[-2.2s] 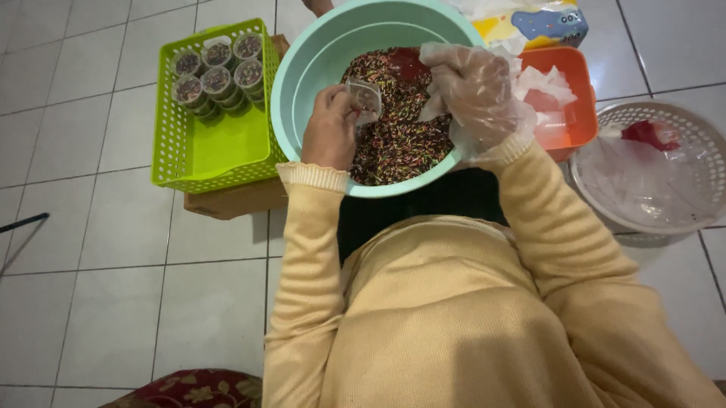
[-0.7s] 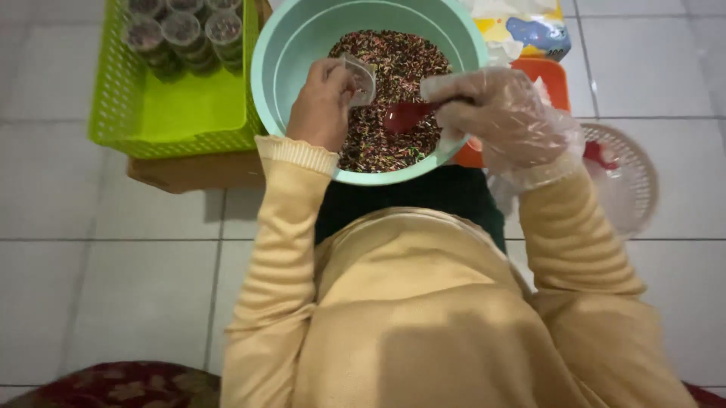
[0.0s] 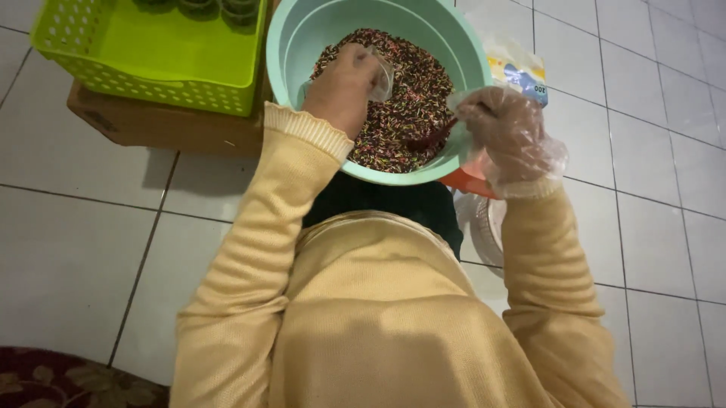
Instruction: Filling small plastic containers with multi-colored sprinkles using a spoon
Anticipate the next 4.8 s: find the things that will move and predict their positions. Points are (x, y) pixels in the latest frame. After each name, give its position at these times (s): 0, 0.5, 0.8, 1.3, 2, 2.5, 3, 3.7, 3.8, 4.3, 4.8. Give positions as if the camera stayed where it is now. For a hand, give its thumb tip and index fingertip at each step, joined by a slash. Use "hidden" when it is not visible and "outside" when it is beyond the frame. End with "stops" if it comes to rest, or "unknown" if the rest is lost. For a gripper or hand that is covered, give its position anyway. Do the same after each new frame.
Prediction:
red plastic spoon: (434, 135) (440, 81) (455, 75) (448, 82) (437, 73) (450, 71) (452, 67) (421, 71) (428, 64) (443, 87) (432, 84)
left hand: (376, 84)/(378, 80) (367, 89)/(380, 76) (366, 87)/(378, 81) (359, 90)/(378, 74) (362, 90)/(375, 78) (357, 93)/(373, 77) (361, 87)/(366, 85) stops
right hand: (463, 105)/(461, 110) (488, 49)/(475, 63) (487, 67)/(470, 72) (482, 79)/(474, 81) (460, 82)/(452, 70) (474, 79)/(468, 65) (457, 79)/(450, 66) (465, 79)/(461, 64) (464, 81)/(460, 65) (453, 87)/(452, 72) (449, 86)/(447, 72)

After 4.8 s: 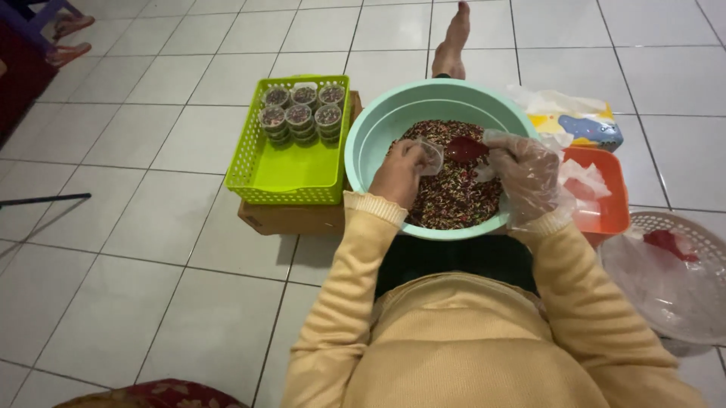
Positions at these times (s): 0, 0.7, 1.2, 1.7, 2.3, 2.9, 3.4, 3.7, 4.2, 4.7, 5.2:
red plastic spoon: (471, 150) (472, 150) (501, 130) (489, 134) (490, 133) (475, 132) (477, 139) (481, 131) (487, 136) (484, 116) (498, 131)
right hand: (487, 148)/(482, 138) (492, 147)/(482, 137) (530, 133)/(518, 119) (511, 132)/(495, 124) (520, 123)/(518, 113) (496, 131)/(488, 128) (500, 139)/(493, 132) (505, 131)/(496, 127) (517, 136)/(510, 135) (502, 121)/(490, 109) (524, 124)/(515, 126)

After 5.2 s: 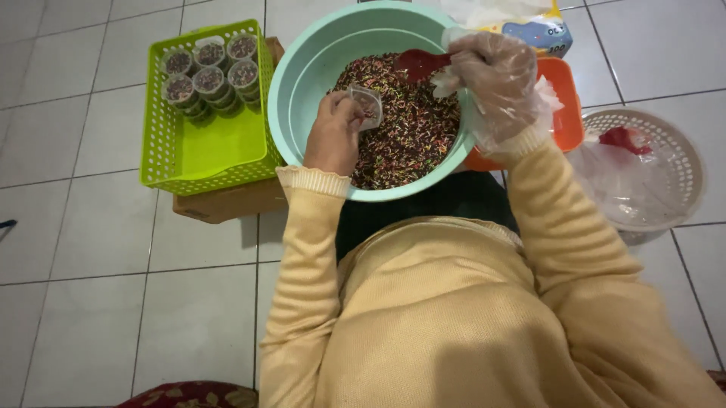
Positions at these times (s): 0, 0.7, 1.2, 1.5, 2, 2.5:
red plastic spoon: (427, 63) (424, 76) (420, 71) (417, 71) (423, 77) (427, 86)
right hand: (454, 49)/(444, 53) (443, 72)/(426, 72) (444, 61)/(427, 57) (438, 66)/(425, 65) (453, 63)/(434, 62) (447, 76)/(449, 69)

